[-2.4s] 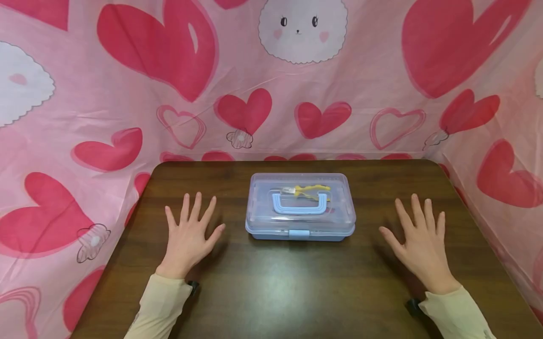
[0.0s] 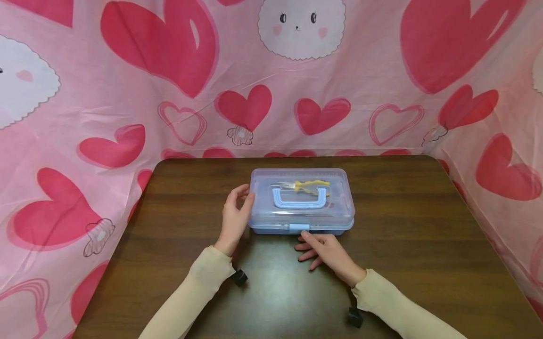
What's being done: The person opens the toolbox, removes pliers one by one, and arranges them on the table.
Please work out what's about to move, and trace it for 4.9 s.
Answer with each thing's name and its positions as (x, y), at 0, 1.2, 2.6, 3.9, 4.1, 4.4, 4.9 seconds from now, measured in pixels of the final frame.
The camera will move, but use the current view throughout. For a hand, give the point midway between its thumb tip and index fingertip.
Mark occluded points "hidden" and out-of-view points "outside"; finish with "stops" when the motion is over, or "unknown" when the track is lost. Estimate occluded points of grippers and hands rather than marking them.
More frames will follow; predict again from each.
right hand: (301, 239) (302, 234) (303, 234) (309, 248) (309, 248) (306, 244) (327, 243)

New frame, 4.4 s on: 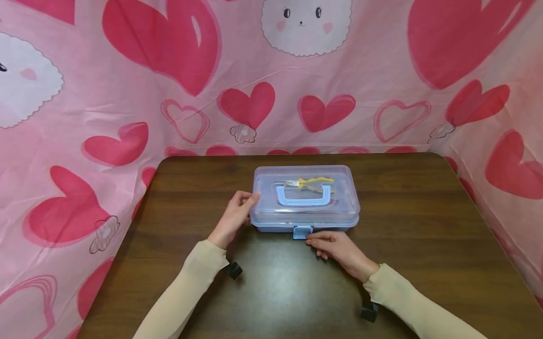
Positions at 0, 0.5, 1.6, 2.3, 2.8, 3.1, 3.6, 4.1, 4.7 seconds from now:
left hand: (256, 197) (256, 198) (255, 212) (253, 215) (252, 214) (250, 210) (248, 201) (246, 178) (249, 152)
right hand: (310, 243) (330, 242) (355, 214) (357, 218) (359, 218) (362, 214) (365, 201) (366, 179) (365, 159)

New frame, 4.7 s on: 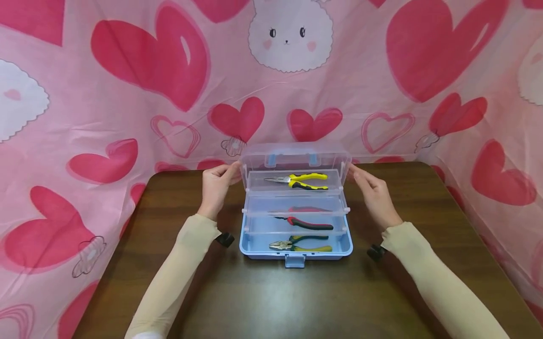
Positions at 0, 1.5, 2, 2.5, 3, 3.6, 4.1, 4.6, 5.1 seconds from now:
yellow needle-nose pliers: (296, 181) (296, 181) (296, 181) (296, 181) (296, 181) (293, 156) (293, 156) (294, 154) (296, 148)
left hand: (239, 164) (247, 183) (246, 188) (239, 208) (242, 227) stops
right hand: (353, 169) (340, 171) (341, 173) (343, 160) (311, 154) (297, 157) (294, 158) (296, 156) (296, 151)

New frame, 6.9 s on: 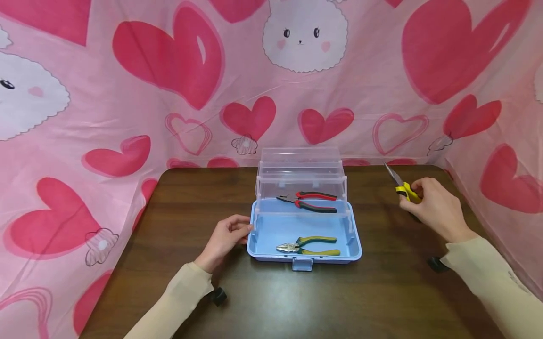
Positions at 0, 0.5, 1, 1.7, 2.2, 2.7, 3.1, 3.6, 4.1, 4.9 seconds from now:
yellow needle-nose pliers: (408, 192) (437, 209) (443, 216) stops
right hand: (410, 196) (441, 214) (446, 223) (450, 219) (451, 218) (431, 208) (401, 203) (372, 198) (340, 199) (308, 205)

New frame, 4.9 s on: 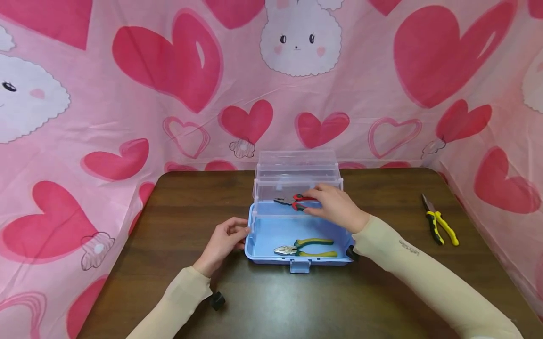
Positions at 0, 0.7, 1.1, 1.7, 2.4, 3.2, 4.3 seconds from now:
red and black pliers: (301, 202) (302, 202) (303, 203) (303, 198) (337, 193) (390, 207) (404, 212)
right hand: (305, 207) (303, 207) (303, 206) (305, 203) (342, 195) (395, 214) (409, 220)

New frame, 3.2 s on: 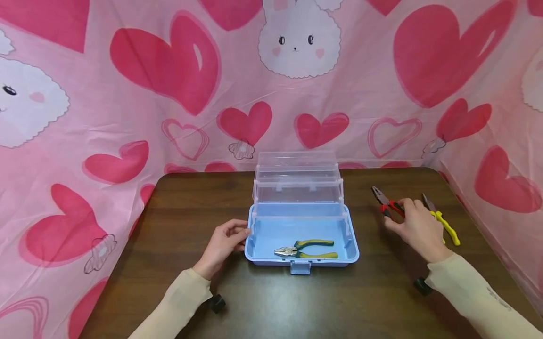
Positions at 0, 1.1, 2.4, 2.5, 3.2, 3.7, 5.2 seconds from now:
red and black pliers: (390, 208) (404, 212) stops
right hand: (396, 214) (409, 221) (413, 225) (413, 225) (393, 225) (362, 237) (308, 253)

